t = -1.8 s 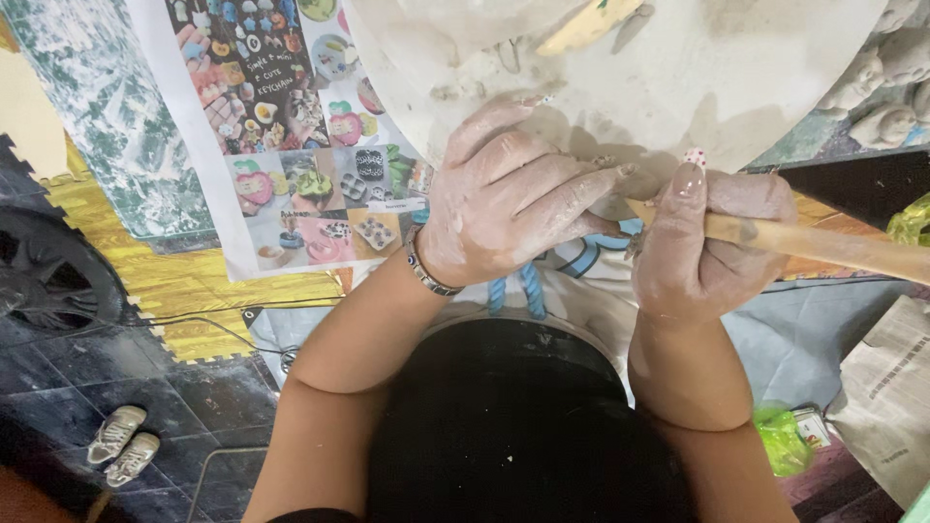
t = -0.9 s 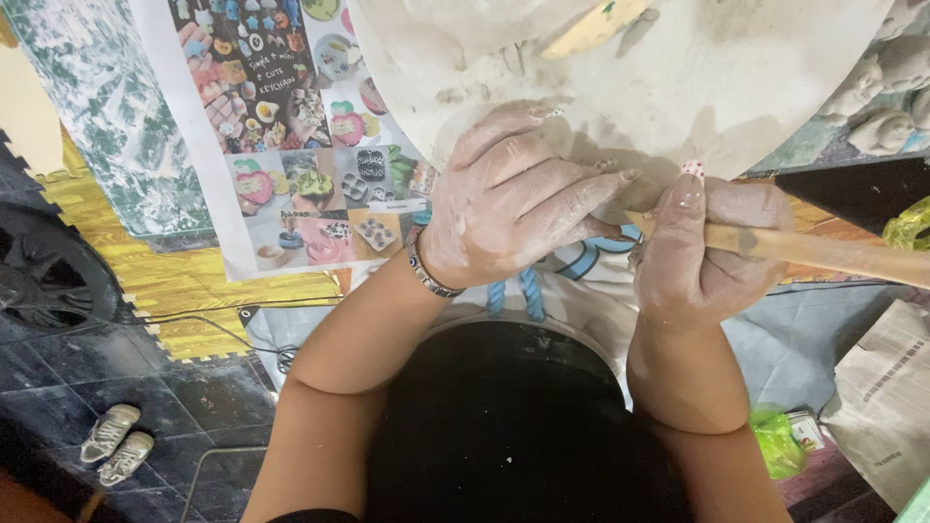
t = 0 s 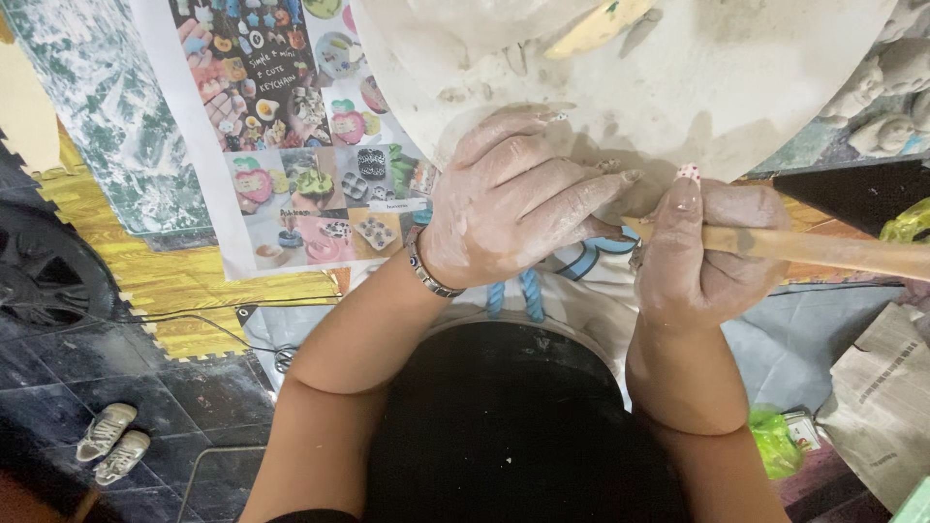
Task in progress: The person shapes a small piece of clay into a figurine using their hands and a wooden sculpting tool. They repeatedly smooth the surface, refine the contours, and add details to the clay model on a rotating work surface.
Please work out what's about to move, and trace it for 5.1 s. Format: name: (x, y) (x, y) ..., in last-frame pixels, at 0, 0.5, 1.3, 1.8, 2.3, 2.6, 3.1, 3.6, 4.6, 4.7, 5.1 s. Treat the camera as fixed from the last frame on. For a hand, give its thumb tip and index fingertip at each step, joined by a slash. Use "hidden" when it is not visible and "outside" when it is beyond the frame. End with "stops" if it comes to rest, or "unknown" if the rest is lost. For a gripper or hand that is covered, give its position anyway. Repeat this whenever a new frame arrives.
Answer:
wooden sculpting tool with angled tip: (795, 247) (817, 199) (900, 201) (832, 345) (897, 287) (883, 276) (843, 250) (820, 266) (807, 264) stops
small rounded gray clay piece: (620, 202) (629, 198) (634, 187) (641, 177) (636, 182) (649, 193) (654, 206) (643, 209) hidden hidden hidden
left hand: (603, 230)/(628, 172) (607, 228)/(635, 166) (621, 240)/(653, 111) (615, 301)/(624, 228) (630, 261)/(619, 175) (625, 236)/(669, 147) (632, 225)/(685, 182) (618, 193)/(686, 190) (610, 196)/(675, 192) (610, 197)/(676, 192) (614, 189)/(678, 194)
right hand: (689, 191)/(690, 210) (755, 180)/(761, 197) (872, 181)/(816, 191) (665, 338)/(671, 288) (833, 285)/(803, 242) (836, 280)/(809, 234) (779, 197)/(763, 217) (740, 191)/(736, 219) (725, 184)/(721, 217) stops

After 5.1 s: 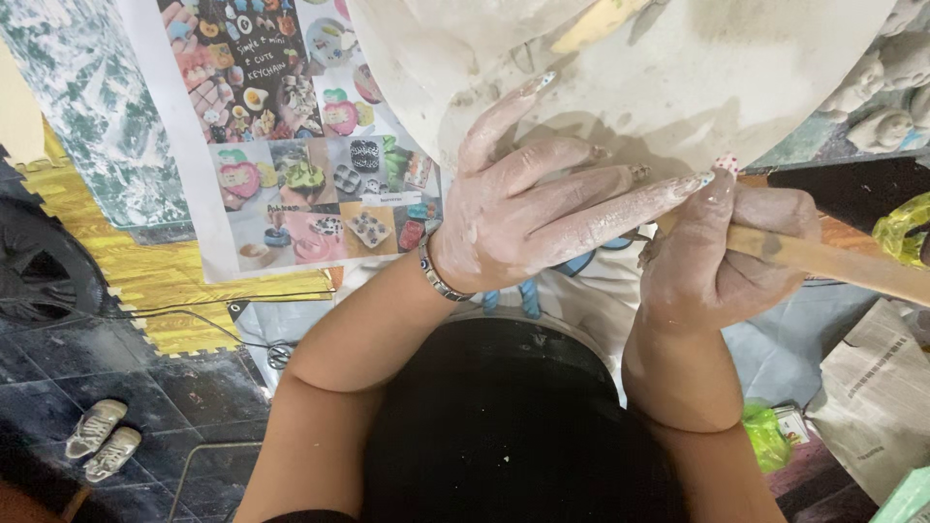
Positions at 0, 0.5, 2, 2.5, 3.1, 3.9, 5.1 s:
wooden sculpting tool with angled tip: (808, 256) (802, 251) (810, 221) (813, 222) (824, 229) (809, 242) (803, 230)
left hand: (616, 183)/(683, 186) (619, 194)/(680, 188) (610, 186)/(672, 170) (621, 215)/(662, 201) (613, 230)/(576, 225) (606, 283)/(587, 224) (598, 309)/(590, 218)
right hand: (722, 178)/(716, 214) (714, 178)/(705, 216) (758, 176)/(748, 206) (728, 185)/(722, 215) (785, 177)/(765, 199) (739, 180)/(733, 207) (737, 172)/(725, 205)

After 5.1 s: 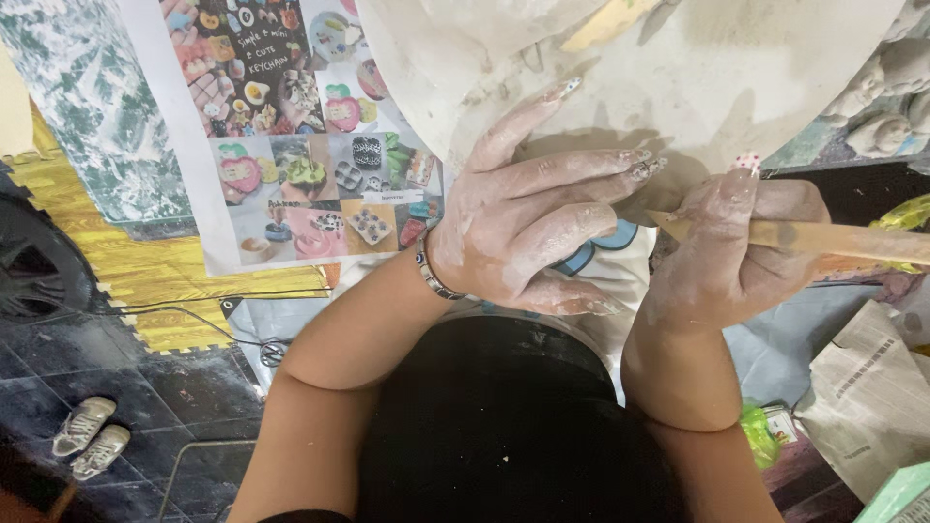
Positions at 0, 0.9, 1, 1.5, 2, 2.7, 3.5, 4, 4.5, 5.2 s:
wooden sculpting tool with angled tip: (808, 237) (803, 237) (805, 233) (804, 240) (807, 241) (804, 237) (811, 210) (927, 331) (865, 431) (867, 126)
small rounded gray clay piece: (642, 198) (644, 197) (644, 197) (643, 197) (645, 199) (642, 197) (640, 198) (665, 184) stops
left hand: (602, 312)/(596, 220) (602, 318)/(601, 216) (606, 320)/(601, 218) (605, 328)/(597, 219) (598, 323)/(604, 216) (595, 318)/(601, 213) (597, 305)/(607, 203) (627, 302)/(637, 208) (616, 342)/(588, 325) (563, 246)/(537, 228)
right hand: (744, 176)/(730, 210) (743, 184)/(729, 215) (751, 180)/(729, 214) (746, 180)/(723, 209) (762, 182)/(736, 214) (761, 180)/(737, 202) (768, 183)/(757, 197) (743, 346)/(755, 276) (730, 371)/(691, 347) (788, 111)/(912, 38)

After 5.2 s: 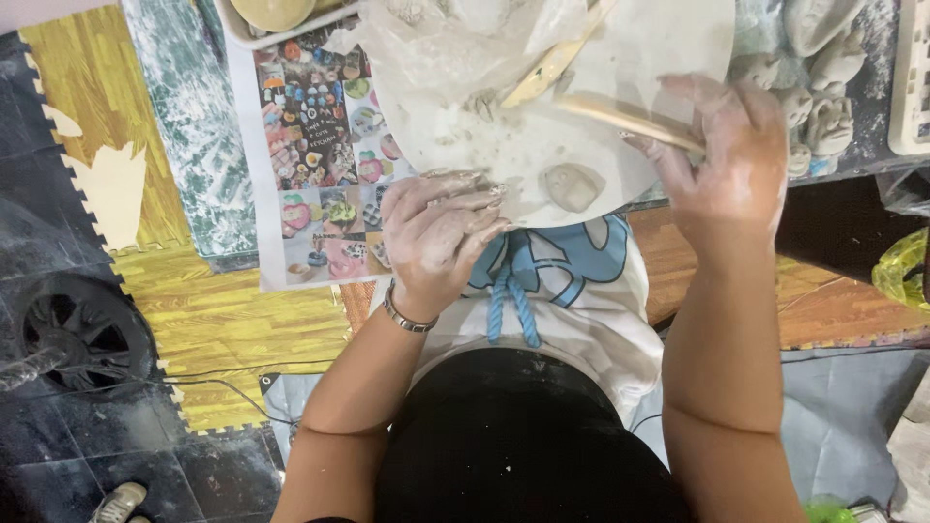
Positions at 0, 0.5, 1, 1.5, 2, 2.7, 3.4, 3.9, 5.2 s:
wooden sculpting tool with angled tip: (639, 125) (623, 104) stops
left hand: (509, 225)/(491, 214) (490, 226)/(491, 189) (494, 217)/(487, 179) (461, 160)/(462, 121) (465, 127)/(478, 99) (525, 155)/(528, 151) (552, 178)/(550, 180) (516, 164)/(542, 174) (509, 182)/(522, 180)
right hand: (637, 140)/(675, 93) (541, 214)/(579, 151) (548, 188)/(584, 146) (589, 200)/(617, 154) (612, 199)/(631, 166) (572, 199)/(605, 148) (560, 181)/(584, 160) (676, 137)/(650, 147) (584, 152)/(604, 147)

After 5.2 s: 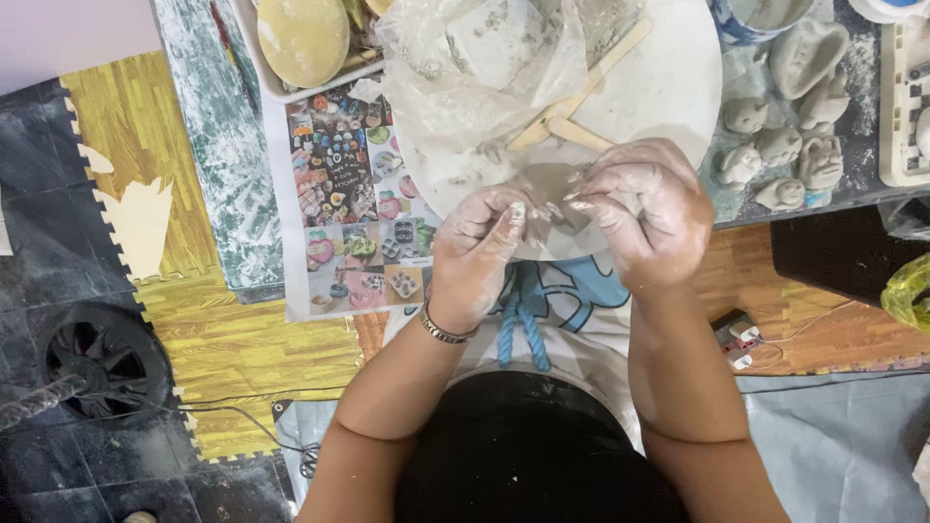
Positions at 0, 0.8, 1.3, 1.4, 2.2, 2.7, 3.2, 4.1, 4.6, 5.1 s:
left hand: (517, 213)/(528, 212) (575, 220)/(570, 181) (551, 217)/(562, 199) (561, 222)/(564, 205) (542, 188)/(532, 157) (508, 199)/(569, 183) (517, 199)/(564, 187) (530, 219)/(559, 194) (529, 215)/(545, 199) (516, 210)/(524, 196)
right hand: (584, 187)/(601, 183) (596, 187)/(587, 200) (593, 214)/(574, 205) (593, 223)/(577, 213) (588, 217)/(603, 182) (560, 198)/(590, 137) (577, 190)/(583, 148) (573, 206)/(574, 169) (581, 198)/(590, 161) (587, 176)/(588, 154)

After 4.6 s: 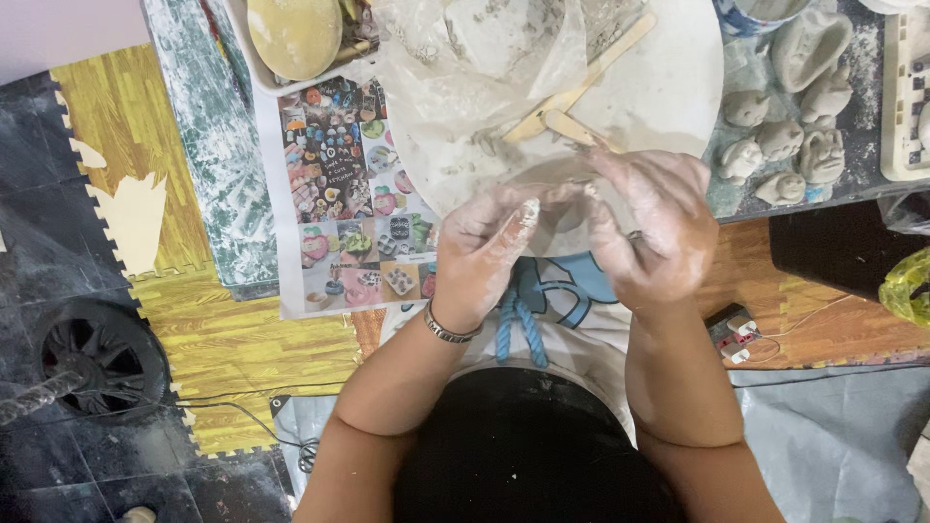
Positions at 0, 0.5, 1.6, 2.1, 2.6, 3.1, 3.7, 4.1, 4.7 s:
left hand: (532, 213)/(550, 197) (519, 208)/(528, 193) (517, 220)/(525, 207) (507, 227)/(546, 222) (524, 263)/(540, 219) (528, 252)/(519, 222) (531, 251)/(516, 217) (533, 249)/(515, 214) (488, 242)/(511, 218)
right hand: (587, 196)/(596, 159) (592, 174)/(594, 152) (596, 161)/(603, 144) (572, 232)/(589, 181) (555, 351)/(603, 209) (571, 382)/(651, 224) (572, 383)/(650, 224) (572, 379)/(647, 220) (595, 280)/(709, 155)

